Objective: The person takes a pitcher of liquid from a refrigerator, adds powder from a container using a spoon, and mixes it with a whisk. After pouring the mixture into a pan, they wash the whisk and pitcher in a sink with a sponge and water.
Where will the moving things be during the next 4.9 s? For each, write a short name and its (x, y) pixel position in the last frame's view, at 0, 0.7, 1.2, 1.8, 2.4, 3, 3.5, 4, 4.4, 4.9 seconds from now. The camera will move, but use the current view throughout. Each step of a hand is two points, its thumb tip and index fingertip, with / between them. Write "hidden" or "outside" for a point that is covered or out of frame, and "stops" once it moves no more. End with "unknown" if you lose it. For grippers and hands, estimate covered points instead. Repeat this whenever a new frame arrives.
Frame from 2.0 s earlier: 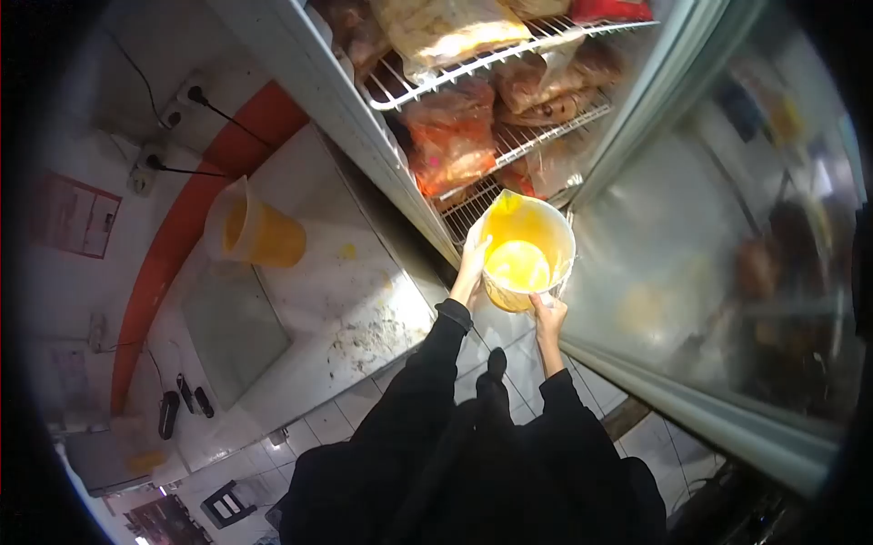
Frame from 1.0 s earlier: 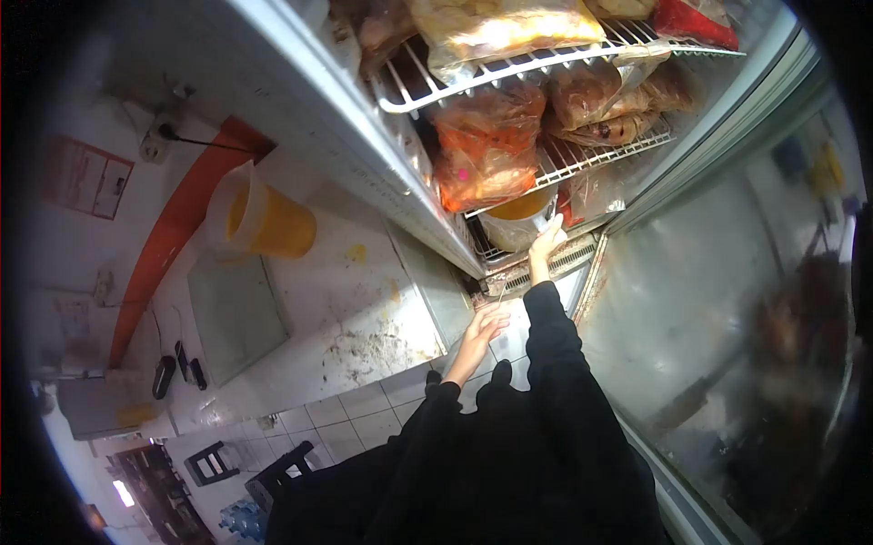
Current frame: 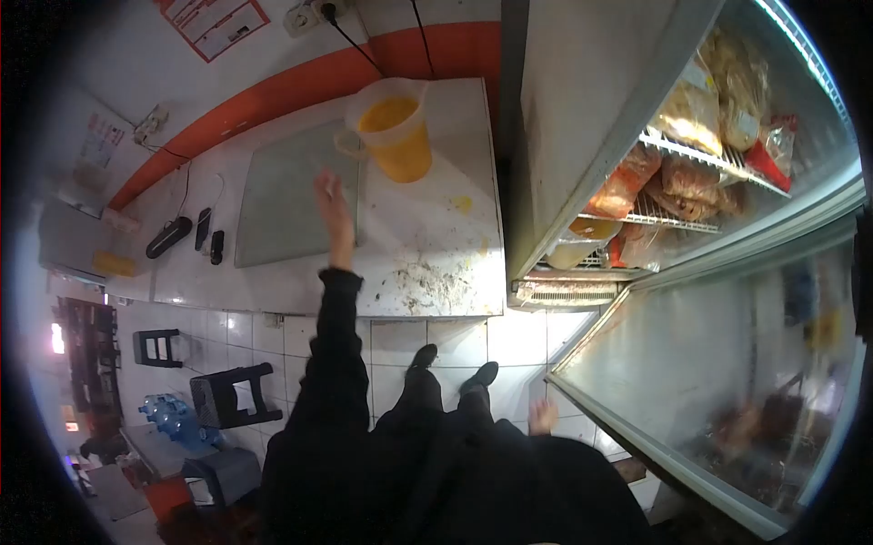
clear plastic pitcher filled with yellow egg liquid: (393, 132) (396, 130) (392, 130) (389, 149) (438, 311) outside outside outside outside outside
glass refrigerator door: (723, 368) (745, 336) (697, 210) (702, 197) (702, 197) (702, 197) hidden hidden hidden hidden
left hand: (334, 179)/(327, 172) (361, 133)/(355, 131) (360, 133)/(357, 129) (354, 167)/(357, 175) (377, 337)/(381, 320) outside outside outside outside outside
right hand: (557, 395)/(551, 388) (691, 450)/(704, 429) (632, 210)/(648, 208) (440, 151)/(431, 146) (501, 344)/(482, 306) outside outside outside outside outside

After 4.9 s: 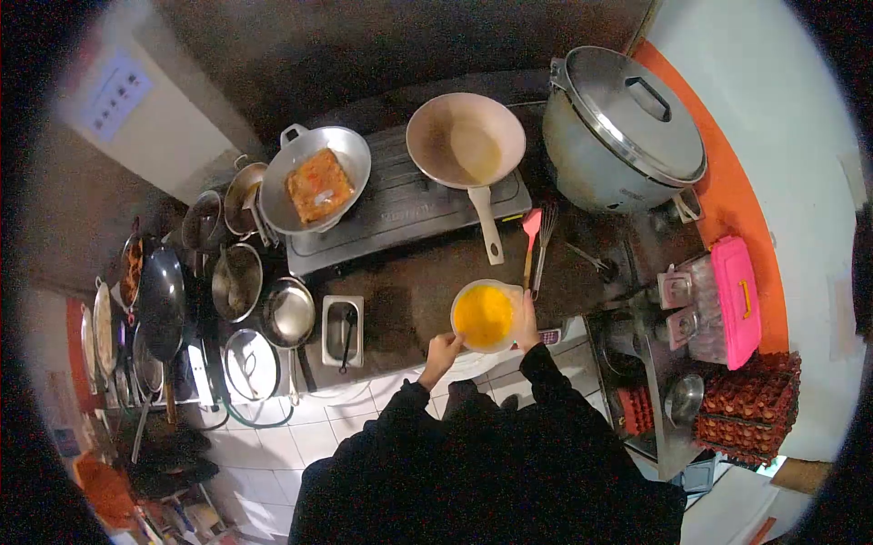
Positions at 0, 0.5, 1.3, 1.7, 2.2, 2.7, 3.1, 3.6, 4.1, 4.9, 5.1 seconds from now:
clear plastic pitcher filled with yellow egg liquid: (486, 316) (494, 299) stops
rectangular steel container lid: (675, 287) (675, 287) (675, 287) (675, 287) (652, 284) (596, 323) (605, 322) (600, 320) (602, 321) stops
powder-coated blue measuring spoon: hidden hidden hidden hidden (685, 285) (661, 288) (660, 290) (672, 288) (680, 290) stops
left hand: (462, 331)/(459, 341) (481, 322)/(481, 338) (641, 301)/(637, 297) (678, 290)/(678, 286) (659, 286)/(654, 282) (605, 332)/(598, 333) (614, 329)/(607, 331) (608, 328)/(601, 330) (610, 328)/(603, 327) stops
right hand: (530, 293)/(503, 288) (520, 265)/(510, 258) (730, 324)/(729, 324) (723, 351)/(722, 353) (697, 311)/(695, 312) (670, 282)/(672, 276) (669, 284)/(673, 279) (678, 291)/(679, 288) (681, 297)/(679, 295) stops

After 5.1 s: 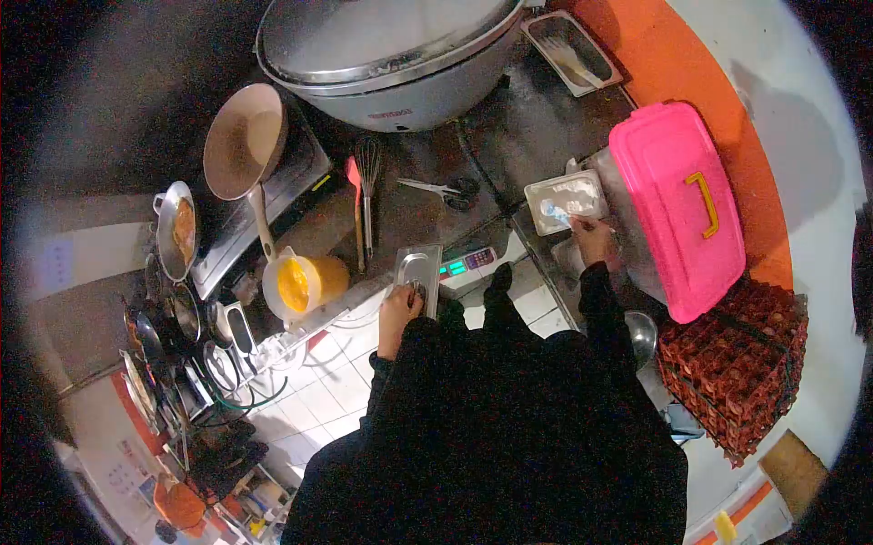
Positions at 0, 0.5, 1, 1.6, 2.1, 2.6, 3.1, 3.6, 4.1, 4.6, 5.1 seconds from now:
rectangular steel container lid: (416, 285) (414, 286) (370, 318) (319, 359) (325, 354) (358, 331) (530, 214) (570, 198) stops
rectangular steel container lid: (573, 259) (573, 259) (573, 259) (573, 259) (573, 259) (573, 259) (573, 259) (573, 259) (567, 270) (473, 287) (462, 297)
powder-coated blue measuring spoon: (559, 214) (562, 211) (427, 220) (283, 300) (288, 282) (541, 227) hidden hidden hidden hidden hidden
left hand: (417, 295)/(411, 293) (416, 296)/(408, 295) (370, 329)/(365, 328) (317, 365)/(317, 363) (321, 359)/(320, 358) (356, 334)/(352, 331) (529, 221)/(525, 214) (579, 224)/(577, 217) (573, 269)/(572, 261) (465, 300)/(461, 293) (456, 315)/(452, 307)
right hand: (571, 222)/(573, 220) (579, 223)/(582, 222) (459, 229)/(460, 221) (301, 299)/(299, 297) (307, 282)/(307, 279) (544, 249)/(548, 240) (592, 248)/(608, 242) (600, 276)/(611, 280) (617, 292)/(623, 292) (588, 242)/(589, 246) (590, 243)/(595, 247)

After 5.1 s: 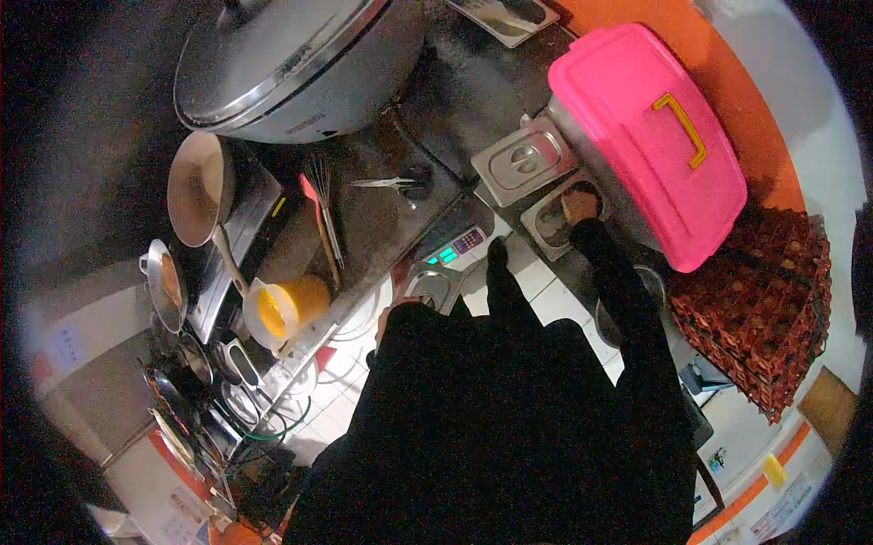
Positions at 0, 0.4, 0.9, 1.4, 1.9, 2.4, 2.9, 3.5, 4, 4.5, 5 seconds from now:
rectangular steel container lid: (427, 292) (434, 292) (438, 293) (430, 299) (374, 328) (333, 371) (338, 360) (412, 310) (391, 317) (365, 325) (328, 379)
blue plastic measuring spoon: (573, 203) (569, 207) (560, 222) (551, 237) (510, 253) (248, 354) (412, 266) (491, 245) (543, 231) (478, 254) (245, 355)
left hand: (422, 312)/(418, 304) (431, 309)/(426, 301) (437, 309)/(433, 300) (433, 318)/(429, 307) (369, 342)/(365, 340) (335, 376)/(333, 371) (337, 365)/(333, 362) (398, 327)/(395, 320) (407, 332)/(401, 322) (365, 349)/(359, 339) (327, 385)/(326, 378)
right hand: (569, 201)/(575, 204) (578, 213)/(582, 209) (552, 226)/(555, 226) (562, 241)/(563, 241) (539, 261)/(544, 252) (279, 333)/(276, 329) (453, 281)/(456, 272) (562, 221)/(567, 220) (559, 235)/(564, 234) (514, 266)/(518, 260) (276, 334)/(271, 332)

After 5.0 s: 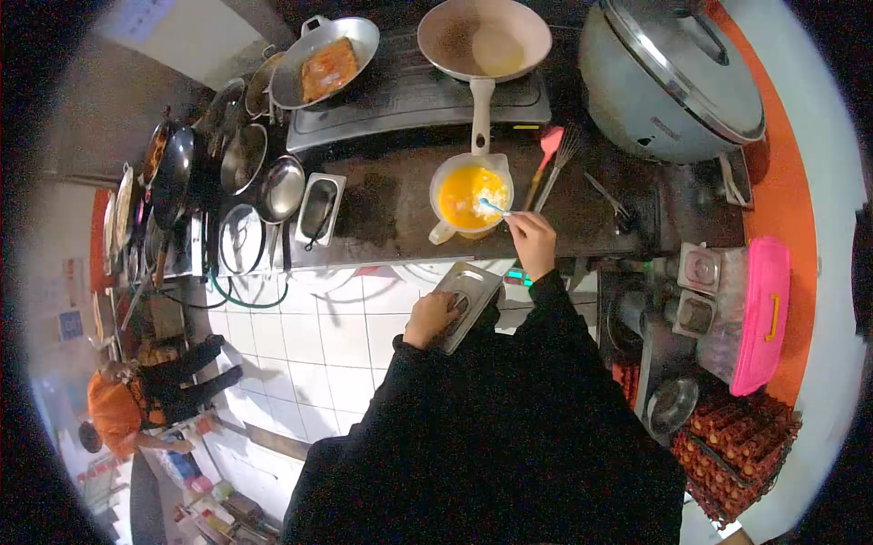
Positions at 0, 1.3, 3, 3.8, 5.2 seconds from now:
rectangular steel container lid: (460, 302) hidden (487, 298) (565, 306) (466, 302)
blue plastic measuring spoon: (494, 207) (687, 317) (670, 283) hidden (501, 202)
left hand: (457, 308)/(455, 300) (584, 316)/(576, 307) (483, 302)/(475, 298) (541, 316)/(537, 309) (465, 306)/(457, 303)
right hand: (517, 221)/(516, 215) (691, 329)/(690, 329) (664, 310)/(666, 306) (683, 317)/(684, 318) (529, 218)/(531, 213)

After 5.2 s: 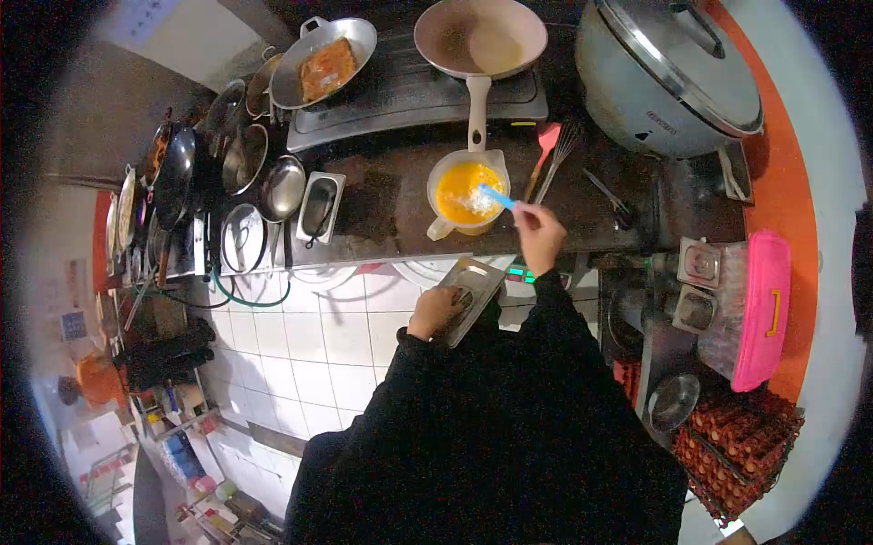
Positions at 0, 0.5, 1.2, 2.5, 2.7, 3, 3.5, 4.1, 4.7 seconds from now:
rectangular steel container lid: (464, 297) (627, 293) (693, 312) hidden hidden hidden hidden hidden hidden
blue plastic measuring spoon: (496, 198) (692, 332) hidden hidden hidden hidden hidden hidden hidden
left hand: (463, 301)/(456, 298) (626, 298)/(624, 289) (698, 320)/(699, 312) (459, 229)/(444, 224) (463, 227)/(455, 224) (467, 232)/(466, 226) (453, 226)/(444, 223) (455, 224)/(447, 222) (459, 231)/(446, 225)
right hand: (525, 213)/(527, 208) (690, 356)/(691, 346) (633, 367)/(633, 362) (486, 137)/(488, 128) (491, 136)/(495, 129) (485, 135)/(488, 130) (479, 135)/(486, 130) (485, 132)/(495, 128) (533, 197)/(548, 194)

